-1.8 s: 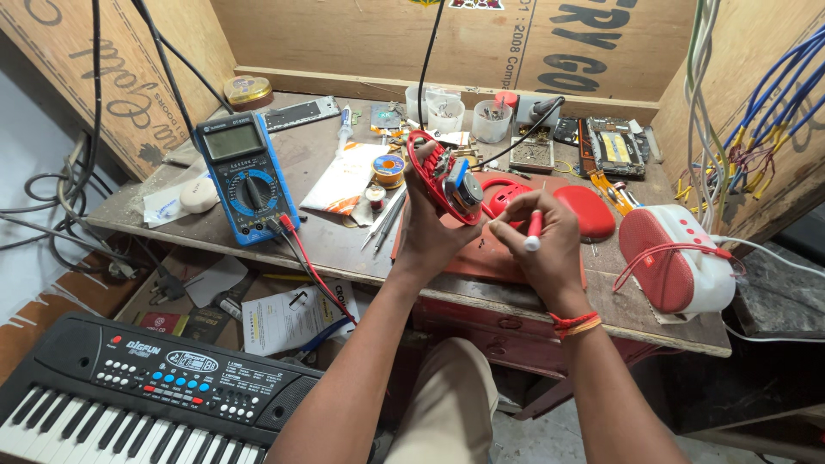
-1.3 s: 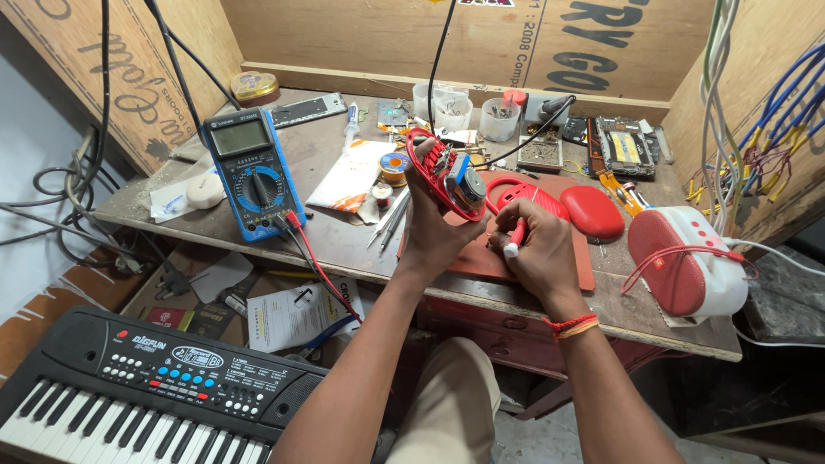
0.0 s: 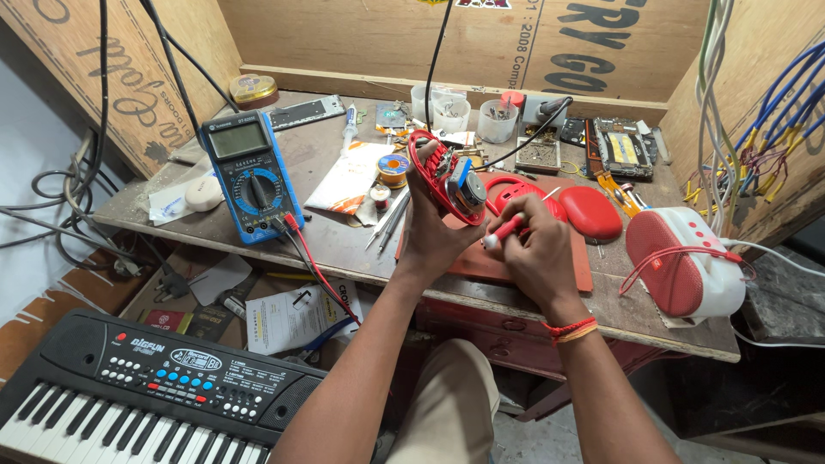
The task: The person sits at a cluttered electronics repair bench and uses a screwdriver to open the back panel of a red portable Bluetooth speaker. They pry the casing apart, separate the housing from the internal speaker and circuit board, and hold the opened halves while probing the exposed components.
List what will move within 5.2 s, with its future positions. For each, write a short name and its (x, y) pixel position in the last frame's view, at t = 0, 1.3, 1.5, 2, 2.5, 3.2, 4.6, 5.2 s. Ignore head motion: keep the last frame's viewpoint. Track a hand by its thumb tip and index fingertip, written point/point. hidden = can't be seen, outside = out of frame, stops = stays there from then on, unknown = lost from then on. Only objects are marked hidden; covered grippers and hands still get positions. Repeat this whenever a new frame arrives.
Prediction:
red speaker body with circuit board and loop handle: (451, 180) (478, 192) (481, 193) (480, 193) (467, 186) (441, 176) stops
red screwdriver with white cap: (514, 223) (534, 242) (532, 239) (533, 238) (545, 230) (517, 231) (554, 200) (540, 199)
left hand: (491, 220)/(435, 147) (496, 239)/(473, 157) (497, 240)/(475, 157) (502, 240)/(475, 157) (497, 232)/(458, 152) (484, 219)/(424, 147) (481, 218)/(441, 156) (479, 215)/(427, 140)
right hand: (506, 226)/(504, 220) (506, 230)/(515, 236) (512, 233)/(515, 228) (499, 226)/(518, 218) (511, 216)/(531, 214) (495, 229)/(501, 221) (516, 207)/(543, 172) (508, 227)/(542, 166)

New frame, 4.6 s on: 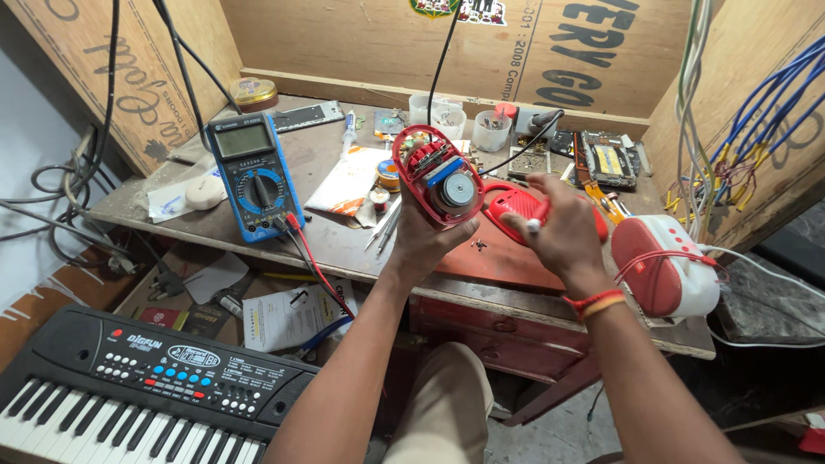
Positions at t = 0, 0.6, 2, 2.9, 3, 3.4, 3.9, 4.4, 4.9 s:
red ribbed speaker back cover: (513, 209) (509, 205) (468, 195) (455, 185) stops
red screwdriver with white cap: (544, 208) (531, 207) (508, 214) (495, 205) (495, 206) (493, 204) stops
left hand: (476, 223)/(438, 163) (474, 220)/(425, 147) (413, 184)/(438, 157) (416, 185)/(441, 159) (416, 184)/(442, 159) (415, 185)/(446, 168) (416, 187)/(443, 165) (416, 186)/(446, 173) (413, 186)/(446, 173)
right hand: (508, 214)/(534, 181) (500, 233)/(533, 175) (448, 225)/(514, 163) (433, 217)/(501, 155) (433, 216)/(501, 154) (430, 216)/(492, 156) (434, 218)/(479, 163) stops

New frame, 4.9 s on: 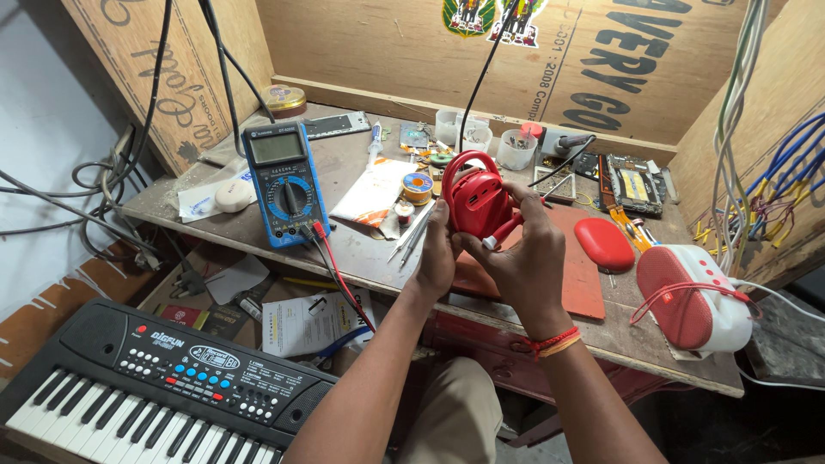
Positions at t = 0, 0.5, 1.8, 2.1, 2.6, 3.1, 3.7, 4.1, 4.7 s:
left hand: (438, 201)/(470, 189) (446, 201)/(471, 182) (440, 201)/(471, 191) (442, 202)/(472, 195) (443, 201)/(472, 183) (447, 203)/(473, 182) (475, 219)/(478, 182) (483, 221)/(480, 182) (444, 199)/(479, 179)

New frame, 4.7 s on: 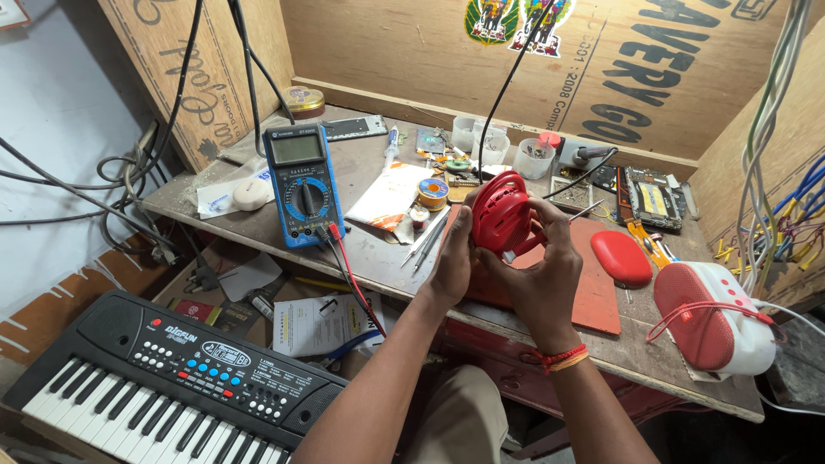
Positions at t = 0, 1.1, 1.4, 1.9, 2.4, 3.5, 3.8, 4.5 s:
red speaker body with circuit board and loop handle: (490, 206) (488, 206) (486, 206) (486, 206) (488, 206) (488, 204) (495, 211) (510, 219)
red screwdriver with white cap: (535, 240) (532, 239) (530, 238) (531, 238) (530, 238) (529, 238) (554, 232) (559, 239)
left hand: (461, 206)/(496, 187) (499, 222)/(497, 190) (499, 222)/(498, 191) (492, 217)/(494, 185) (465, 209)/(492, 188) (502, 220)/(499, 190) (498, 220)/(498, 195) (506, 228)/(507, 207)
right hand: (480, 248)/(528, 200) (485, 243)/(527, 200) (487, 242)/(523, 199) (484, 244)/(524, 201) (479, 246)/(524, 200) (484, 243)/(524, 197) (510, 238)/(537, 191) (528, 235)/(531, 211)

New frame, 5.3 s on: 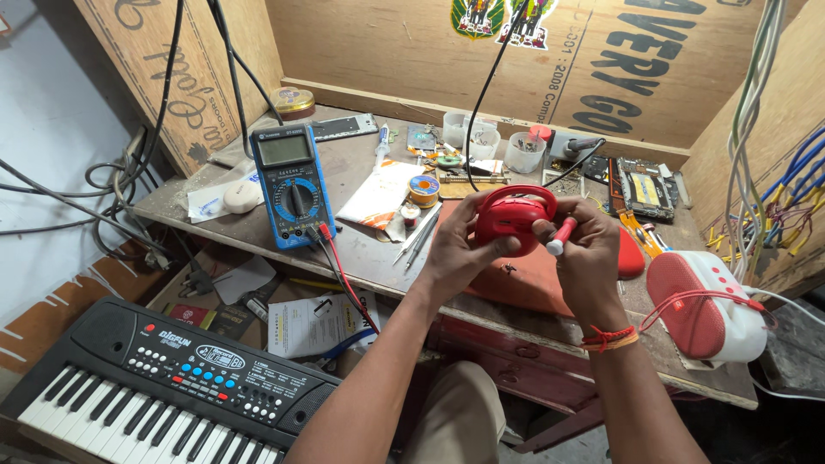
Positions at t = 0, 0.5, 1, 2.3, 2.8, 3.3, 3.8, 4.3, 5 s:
red speaker body with circuit board and loop handle: (513, 211) (508, 211) (505, 227) (492, 232) (487, 222) (489, 224) (493, 225) (496, 230) (497, 232)
red ribbed speaker back cover: (509, 227) (500, 221) (498, 219) (494, 220) (488, 212) (489, 214) (491, 215) (494, 219) (497, 222)
red screwdriver with white cap: (565, 233) (573, 229) (546, 236) (541, 256) (560, 272) (551, 270) (550, 265) (541, 260) (541, 256)
left hand: (516, 244)/(505, 196) (506, 241)/(500, 213) (514, 240)/(504, 210) (482, 213)/(479, 183) (478, 204)/(470, 186) (481, 210)/(471, 192) (488, 216)/(472, 193) (494, 219)/(477, 196) (499, 224)/(482, 196)
right hand: (535, 221)/(539, 213) (548, 219)/(547, 216) (507, 251)/(540, 194) (501, 288)/(517, 219) (522, 261)/(529, 239) (524, 257)/(535, 238) (515, 251)/(538, 230) (503, 249)/(526, 217) (490, 248)/(512, 215)

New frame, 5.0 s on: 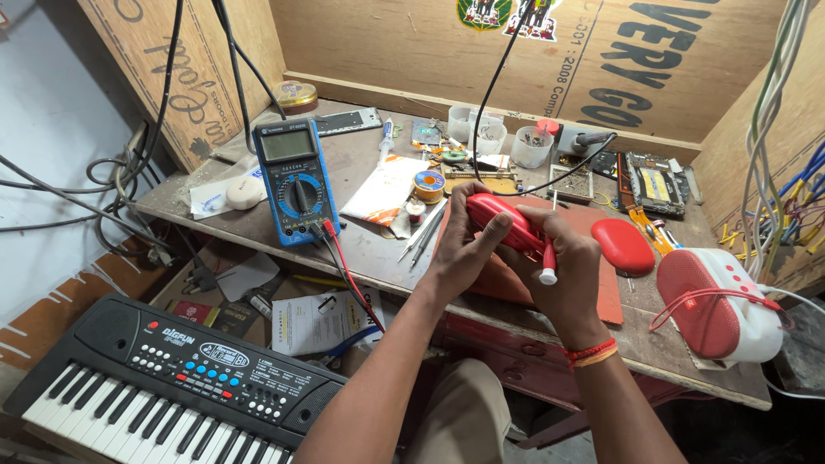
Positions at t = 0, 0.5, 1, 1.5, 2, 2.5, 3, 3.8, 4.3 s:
red speaker body with circuit board and loop handle: (504, 228) (515, 223) (516, 241) (506, 232) (533, 230) (530, 230) (534, 228) (498, 212) (495, 222)
red ribbed speaker back cover: (504, 218) (522, 209) (520, 227) (509, 208) (533, 215) (530, 214) (534, 212) (511, 222) (504, 230)
red screwdriver with white cap: (549, 253) (578, 252) (583, 253) (565, 258) (577, 262) (575, 256) (578, 254) (547, 259) (533, 253)
left hand: (506, 219)/(488, 192) (477, 204)/(501, 188) (515, 231)/(512, 217) (483, 202)/(480, 202) (526, 249)/(526, 206) (523, 249)/(522, 207) (525, 249)/(522, 205) (488, 203)/(502, 176) (486, 217)/(504, 191)
right hand: (496, 245)/(519, 211) (512, 240)/(534, 213) (517, 259)/(531, 228) (517, 249)/(526, 228) (542, 247)/(559, 210) (533, 254)/(549, 212) (544, 248)/(552, 218) (494, 265)/(524, 215) (490, 269)/(518, 205)

